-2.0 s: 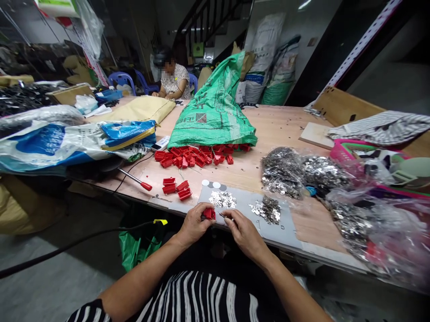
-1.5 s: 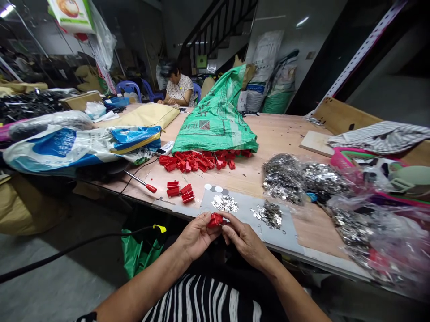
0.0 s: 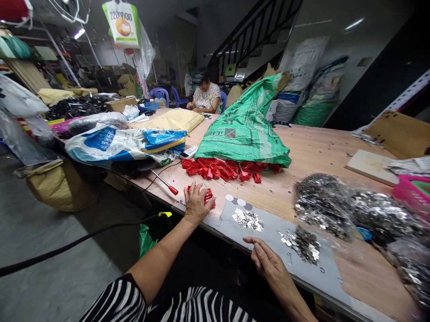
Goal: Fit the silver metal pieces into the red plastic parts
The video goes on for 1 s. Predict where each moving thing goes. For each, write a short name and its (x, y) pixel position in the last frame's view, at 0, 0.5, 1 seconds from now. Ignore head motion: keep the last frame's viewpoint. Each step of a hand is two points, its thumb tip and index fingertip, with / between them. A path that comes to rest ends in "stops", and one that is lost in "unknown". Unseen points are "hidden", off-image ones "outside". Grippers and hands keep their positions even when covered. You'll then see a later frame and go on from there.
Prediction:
stack of red plastic parts: (201, 194) (191, 200) (173, 208)
left hand: (215, 199)/(212, 192) (206, 209)/(203, 193) (184, 217)/(183, 203)

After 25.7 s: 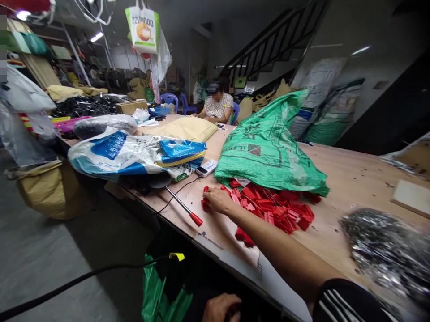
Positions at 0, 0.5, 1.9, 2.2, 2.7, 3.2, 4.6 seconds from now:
pile of red plastic parts: (270, 208) (260, 210) (268, 212) stops
pair of red plastic parts: (206, 199) (226, 215) stops
red plastic part: hidden hidden (312, 312) outside outside outside outside
left hand: (236, 311)/(240, 302) (237, 316)/(243, 306) (311, 304)/(299, 309) outside/(313, 318) outside/(317, 317) outside outside
right hand: (208, 200)/(205, 199) (269, 227)/(260, 216) outside/(366, 321) outside outside outside outside

